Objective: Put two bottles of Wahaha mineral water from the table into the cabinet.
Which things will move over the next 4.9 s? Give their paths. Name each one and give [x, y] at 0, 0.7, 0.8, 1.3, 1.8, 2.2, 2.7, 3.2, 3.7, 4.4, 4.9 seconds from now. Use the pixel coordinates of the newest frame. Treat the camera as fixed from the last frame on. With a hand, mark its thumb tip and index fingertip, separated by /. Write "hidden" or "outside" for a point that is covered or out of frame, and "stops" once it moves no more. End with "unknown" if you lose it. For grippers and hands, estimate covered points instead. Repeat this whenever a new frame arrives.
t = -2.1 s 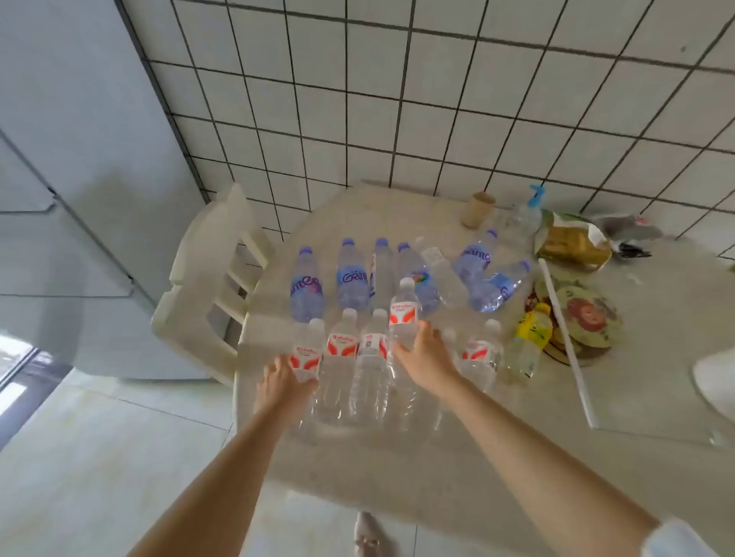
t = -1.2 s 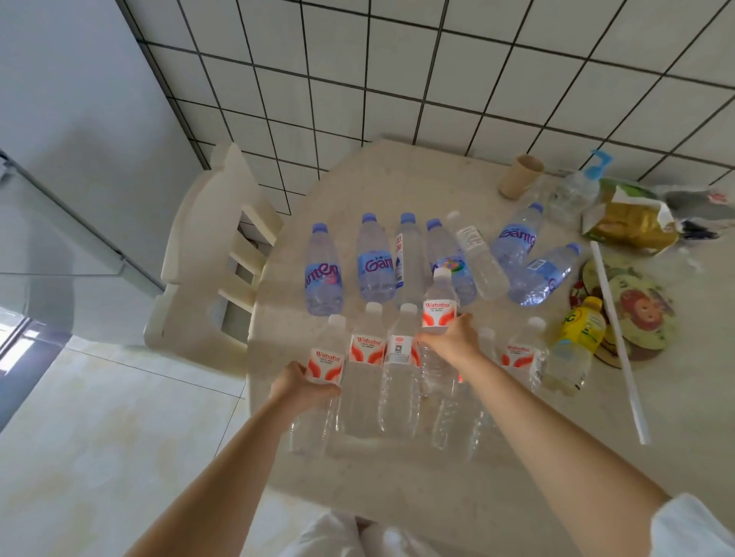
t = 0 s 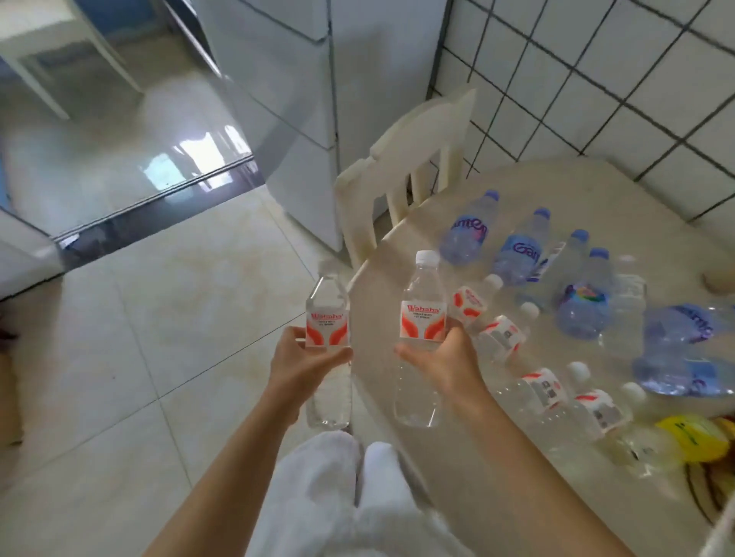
clear Wahaha water bottle with red-white label: [328, 345] outside outside outside hidden hidden hidden hidden hidden hidden hidden
clear Wahaha water bottle with red-white label: [421, 339] outside outside outside hidden hidden hidden hidden hidden hidden hidden
left hand: [352, 353]/[321, 337] outside outside outside unknown
right hand: [394, 346]/[423, 326] outside/[113, 510] outside outside unknown

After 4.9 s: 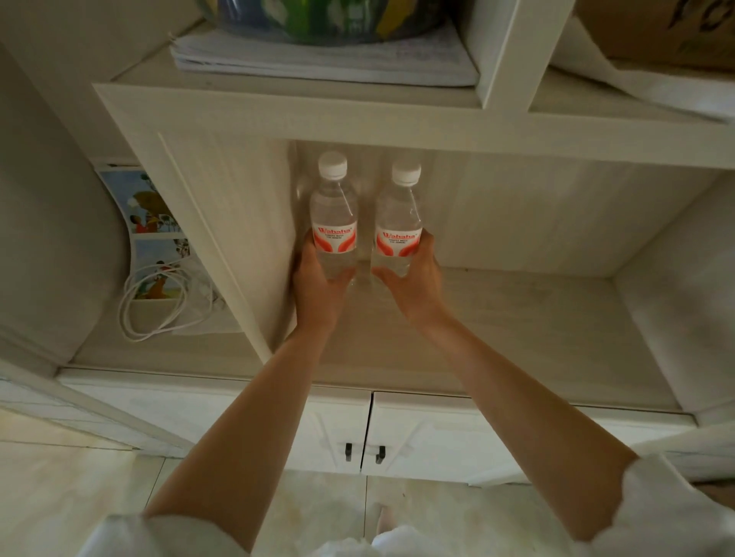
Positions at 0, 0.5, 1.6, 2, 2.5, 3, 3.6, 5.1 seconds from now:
left hand: [361, 266]/[319, 233] [359, 262]/[318, 230] [291, 422]/[301, 405] outside outside unknown
right hand: [373, 267]/[410, 231] [367, 267]/[408, 226] [359, 417]/[372, 382] outside/[273, 525] outside unknown

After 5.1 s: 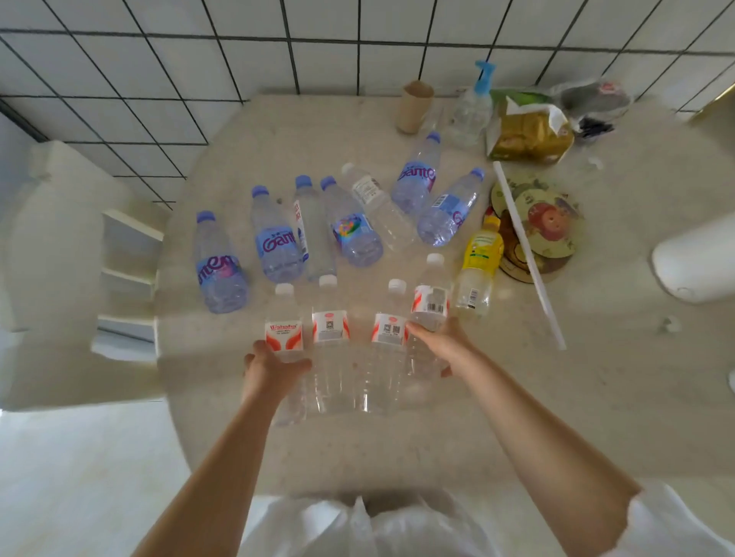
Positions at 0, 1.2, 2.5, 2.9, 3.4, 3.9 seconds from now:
clear Wahaha water bottle with red-white label: [286, 350] [384, 363] outside outside hidden hidden
clear Wahaha water bottle with red-white label: [427, 316] [484, 374] outside hidden hidden hidden
left hand: [308, 363]/[270, 351] [399, 382]/[376, 358] outside outside unknown
right hand: [403, 323]/[433, 324] [458, 406]/[459, 378] outside outside unknown

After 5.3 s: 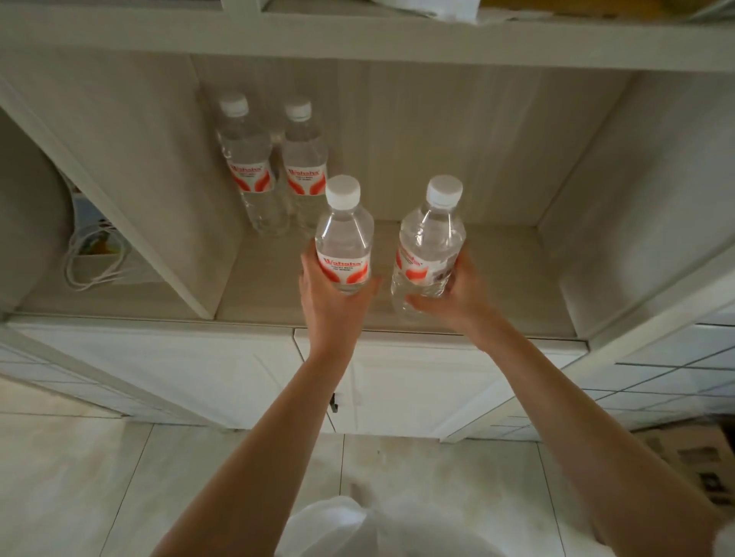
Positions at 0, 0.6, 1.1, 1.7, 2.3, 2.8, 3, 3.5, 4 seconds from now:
clear Wahaha water bottle with red-white label: [343, 258] [350, 245] [360, 191] [362, 177] [353, 186] [353, 186] [353, 186] hidden hidden
clear Wahaha water bottle with red-white label: [426, 255] [426, 251] [423, 200] [420, 181] [418, 181] [418, 181] hidden hidden hidden
left hand: [381, 277]/[331, 241] [377, 283]/[334, 241] [383, 228]/[337, 187] [380, 217]/[338, 177] [357, 270]/[349, 249] [309, 489]/[306, 472] outside outside unknown
right hand: [400, 297]/[421, 245] [392, 299]/[435, 257] [398, 244]/[430, 207] [401, 229]/[425, 191] [413, 270]/[430, 241] [361, 439]/[347, 421] outside outside unknown

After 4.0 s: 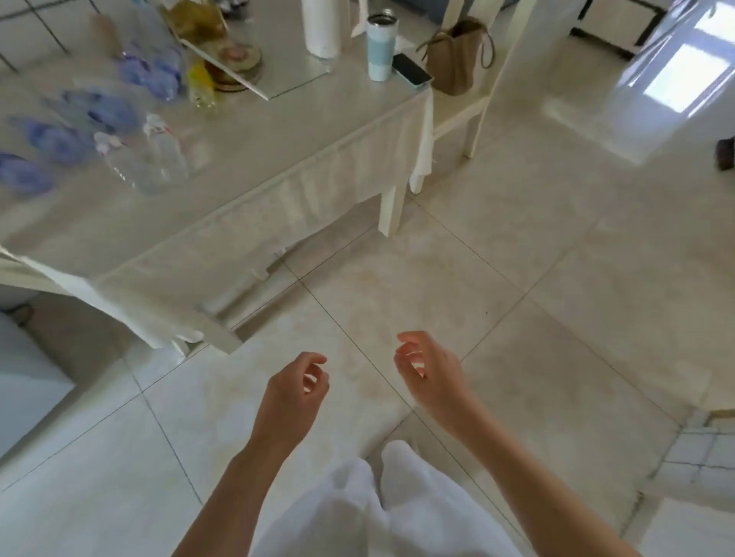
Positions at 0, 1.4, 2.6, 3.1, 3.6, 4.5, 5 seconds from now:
clear Wahaha water bottle with red-white label: [126, 163] [126, 163] [125, 166] [125, 165] [148, 155] [397, 241] [566, 370]
clear Wahaha water bottle with red-white label: [165, 149] [165, 149] [166, 147] [180, 138] [196, 141] [428, 289] [591, 460]
left hand: [323, 372]/[327, 364] [132, 182]/[134, 179] [139, 159]/[114, 172] [140, 160]/[127, 170] [161, 159]/[149, 157] [395, 263]/[399, 244] [550, 394]/[568, 372]
right hand: [398, 353]/[398, 336] [169, 148]/[176, 149] [151, 153]/[177, 144] [167, 145]/[186, 139] [180, 144]/[204, 139] [407, 273]/[441, 289] [577, 427]/[602, 470]

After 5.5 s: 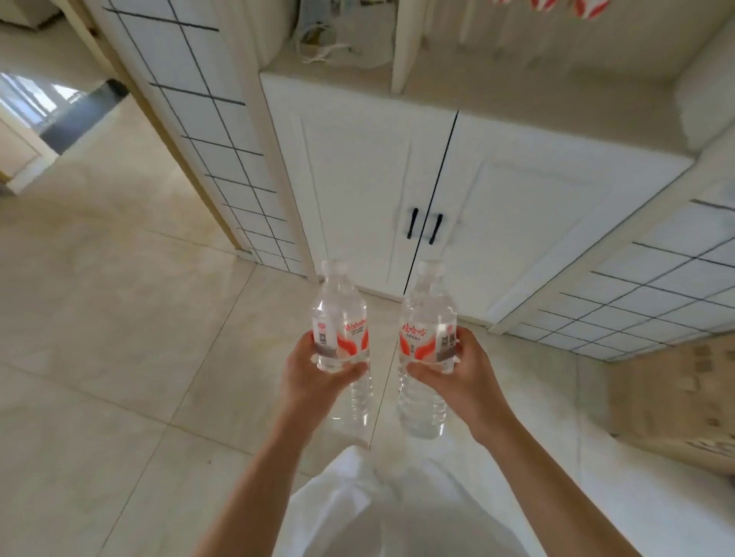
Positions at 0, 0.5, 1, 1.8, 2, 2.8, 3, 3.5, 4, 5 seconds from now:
clear Wahaha water bottle with red-white label: [341, 345] [453, 210] [549, 25] [527, 11] [526, 13] [541, 14] [585, 7] outside outside outside
clear Wahaha water bottle with red-white label: [427, 349] [539, 209] [631, 7] [593, 4] [593, 11] [614, 9] [665, 5] [720, 1] stops
left hand: [364, 371]/[342, 348] [462, 245]/[439, 228] [544, 83]/[527, 54] [516, 67]/[520, 26] [521, 64]/[516, 26] [542, 69]/[516, 31] [582, 64]/[558, 21] [660, 39]/outside [640, 49]/outside [589, 83]/[585, 67]
right hand: [404, 365]/[432, 334] [506, 239]/[534, 224] [585, 65]/[618, 38] [558, 61]/[588, 27] [559, 64]/[587, 40] [559, 64]/[622, 27] [602, 64]/[664, 27] [653, 56]/[715, 20] [650, 49]/[708, 15] [632, 89]/[647, 71]

